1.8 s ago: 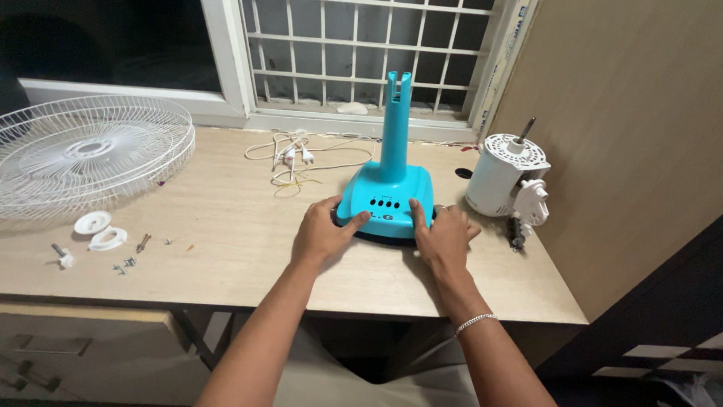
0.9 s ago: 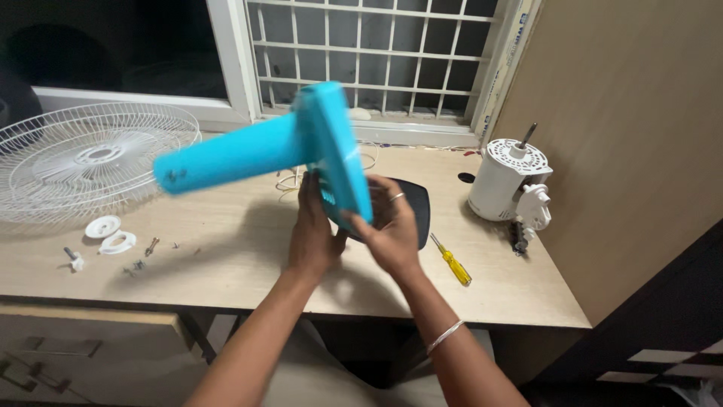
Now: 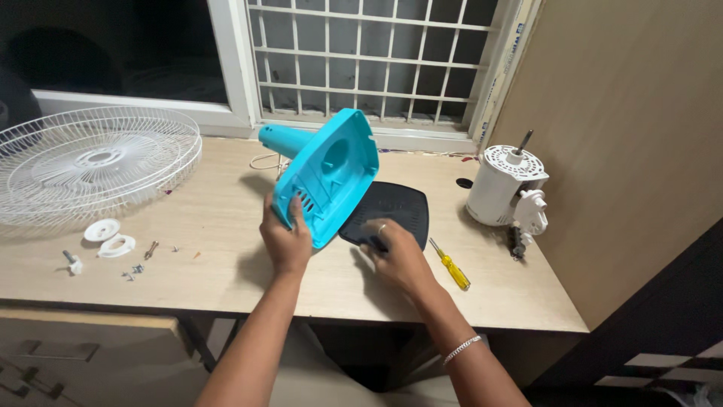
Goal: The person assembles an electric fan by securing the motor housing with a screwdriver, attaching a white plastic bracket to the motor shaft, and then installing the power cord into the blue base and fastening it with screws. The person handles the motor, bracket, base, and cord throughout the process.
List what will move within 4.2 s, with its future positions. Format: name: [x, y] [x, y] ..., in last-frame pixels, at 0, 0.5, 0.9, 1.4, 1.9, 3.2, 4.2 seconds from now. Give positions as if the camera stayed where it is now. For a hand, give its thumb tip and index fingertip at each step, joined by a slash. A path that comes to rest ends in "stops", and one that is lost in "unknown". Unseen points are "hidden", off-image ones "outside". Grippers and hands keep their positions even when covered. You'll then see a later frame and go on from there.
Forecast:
blue plastic fan base: [325, 177] [325, 185] [333, 193] [350, 201] [352, 197] [398, 214] [348, 229]
black base cover plate: [386, 216] [420, 203] [426, 204] stops
yellow screwdriver: [451, 267] [451, 267] [451, 263] [452, 257] [443, 252] [455, 253] [418, 272]
white power cord with capacitor: [265, 163] [265, 163] [265, 163] [265, 163] [265, 163] [265, 163] [266, 178]
left hand: [296, 197]/[288, 189] [295, 197]/[286, 191] [307, 198]/[303, 200] [319, 204]/[317, 198] [317, 220]/[309, 217] [346, 229]/[342, 228] [266, 192]/[247, 177]
right hand: [362, 246]/[365, 228] [390, 242]/[394, 221] [428, 236]/[434, 228] [437, 247]/[444, 244] [444, 262]/[437, 249] [443, 249]/[454, 240] [394, 260]/[397, 265]

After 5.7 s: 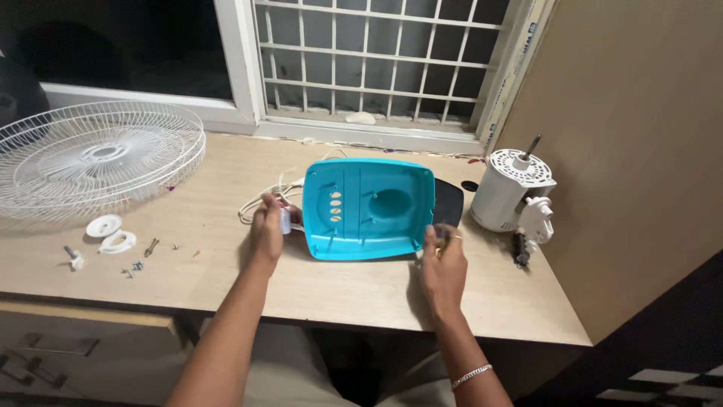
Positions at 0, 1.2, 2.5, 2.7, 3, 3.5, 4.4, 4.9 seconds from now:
blue plastic fan base: [368, 209] [363, 188] [375, 194] [375, 198] [379, 202] [396, 210] [409, 210] [409, 210]
yellow screwdriver: [438, 249] [404, 239] [437, 245] [428, 250] [436, 242] [451, 246] [459, 264] [459, 264]
white power cord with capacitor: [284, 219] [288, 207] [269, 200] [287, 204] [290, 205] [303, 215] [323, 221] [335, 234]
left hand: [274, 196]/[287, 206] [319, 210]/[298, 190] [287, 188]/[271, 184] [309, 198]/[288, 187] [312, 200]/[293, 185] [325, 217]/[311, 201] [310, 242]/[321, 196] [304, 209]/[299, 198]
right hand: [430, 228]/[437, 232] [388, 242]/[397, 248] [411, 228]/[434, 205] [404, 239]/[426, 217] [417, 247]/[435, 224] [448, 254]/[454, 238] [314, 229]/[329, 193] [327, 243]/[332, 203]

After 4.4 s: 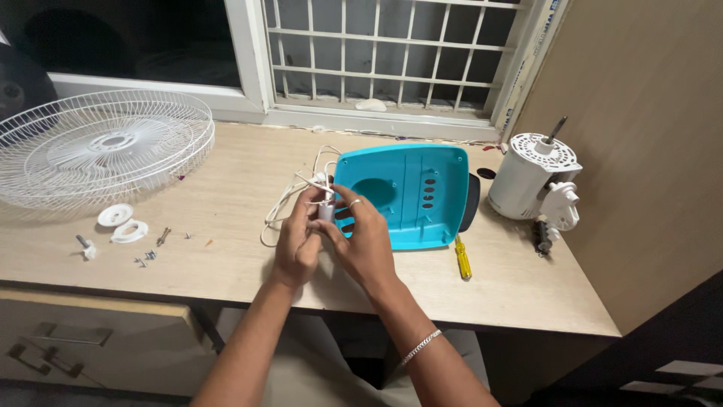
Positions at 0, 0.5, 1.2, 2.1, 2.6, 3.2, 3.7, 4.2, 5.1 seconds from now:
white power cord with capacitor: [325, 210] [337, 224] [372, 245] [420, 251] [397, 259] [430, 253] [403, 265] [387, 270] [389, 276]
left hand: [314, 234]/[325, 188] [308, 200]/[303, 189] [208, 132]/[214, 133] [305, 239]/[273, 214] [350, 243]/[357, 242] [265, 147]/[259, 146] [334, 210]/[324, 198] [299, 168]/[285, 160] [323, 193]/[334, 192]
right hand: [317, 221]/[333, 184] [331, 235]/[336, 195] [359, 251]/[366, 237] [431, 217]/[416, 226] [406, 228]/[393, 238] [417, 229]/[422, 241] [380, 247]/[394, 255] [362, 261]/[374, 265] [364, 260]/[375, 226]

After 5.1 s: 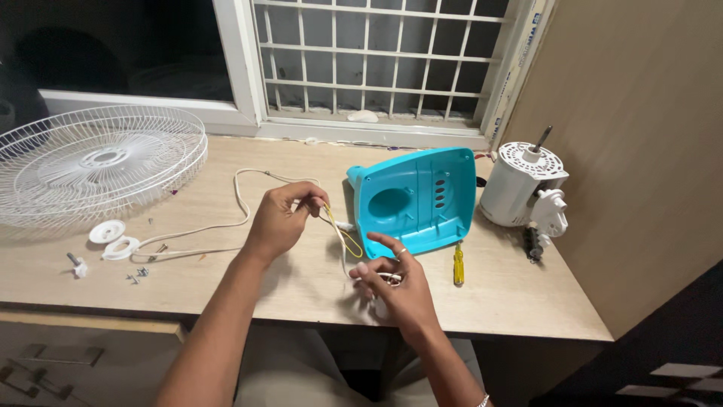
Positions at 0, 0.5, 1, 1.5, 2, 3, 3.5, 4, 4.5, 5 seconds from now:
blue plastic fan base: [412, 201] [412, 201] [412, 201] [412, 201] [408, 212] [396, 222] [398, 224] [392, 222] stops
white power cord with capacitor: [382, 284] [402, 285] [419, 271] [415, 239] [405, 224] [395, 228] [395, 232] [396, 232] [390, 233] [390, 236]
left hand: [315, 203]/[325, 201] [324, 197]/[333, 183] [316, 188]/[315, 193] [374, 214]/[343, 178] [346, 218]/[337, 202] [376, 258]/[363, 214] [375, 239]/[382, 205] [361, 237]/[379, 203] [359, 243]/[369, 224] [396, 247]/[378, 217]
right hand: [356, 268]/[366, 234] [400, 239]/[393, 251] [422, 221]/[399, 228] [415, 214]/[405, 206] [403, 223]/[409, 203] [403, 230]/[402, 218] [404, 231]/[400, 224] [407, 232]/[401, 223] [395, 233]/[395, 229] [400, 234]/[401, 224]

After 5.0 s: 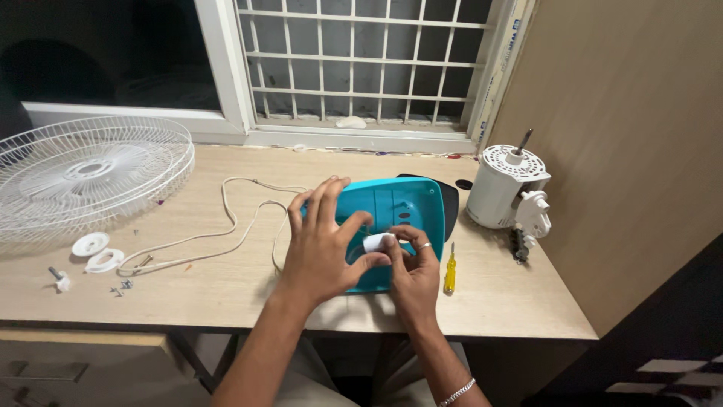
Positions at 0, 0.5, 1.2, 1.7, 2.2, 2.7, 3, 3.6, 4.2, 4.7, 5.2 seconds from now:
white power cord with capacitor: [380, 243] [364, 240] [365, 241] [364, 241] [358, 241] [361, 241] [362, 241] [362, 239] [369, 237] stops
left hand: [385, 255]/[366, 225] [367, 253]/[356, 238] [363, 253]/[359, 234] [364, 256]/[358, 240] [167, 275]/[154, 265] [112, 304]/[95, 287] [117, 296]/[100, 282] [311, 239]/[310, 225] [357, 223]/[360, 220] [366, 224]/[361, 195] [365, 222]/[358, 176]
right hand: [389, 241]/[391, 231] [371, 250]/[377, 232] [374, 246]/[377, 233] stops

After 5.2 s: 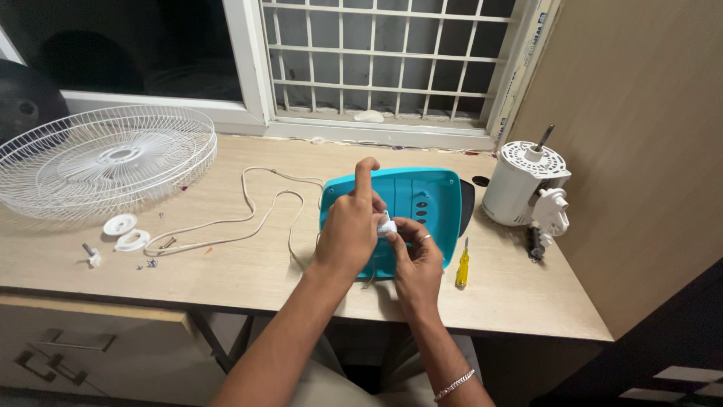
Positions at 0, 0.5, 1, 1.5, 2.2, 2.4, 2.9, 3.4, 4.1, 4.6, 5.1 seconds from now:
yellow screwdriver: [463, 266] [463, 266] [463, 266] [463, 266] [463, 266] [463, 266] [465, 266] [475, 267] [427, 230] [425, 235] [423, 236]
left hand: [380, 213]/[375, 167] [383, 213]/[376, 170] [384, 212]/[376, 173] [387, 215]/[384, 176] [382, 216]/[378, 167] [382, 217]/[379, 167] [388, 223]/[379, 170] [390, 226]/[376, 171] [392, 223]/[378, 169] [390, 219]/[376, 169] [383, 215]/[379, 170]
right hand: [389, 233]/[391, 224] [390, 234]/[391, 224] [389, 232]/[391, 223] [390, 233]/[391, 223] [391, 233]/[390, 223] [391, 232]/[389, 221] [438, 257]/[454, 243] [485, 277]/[491, 257] [431, 236]/[437, 229] [429, 238]/[435, 232] [428, 239]/[434, 235]

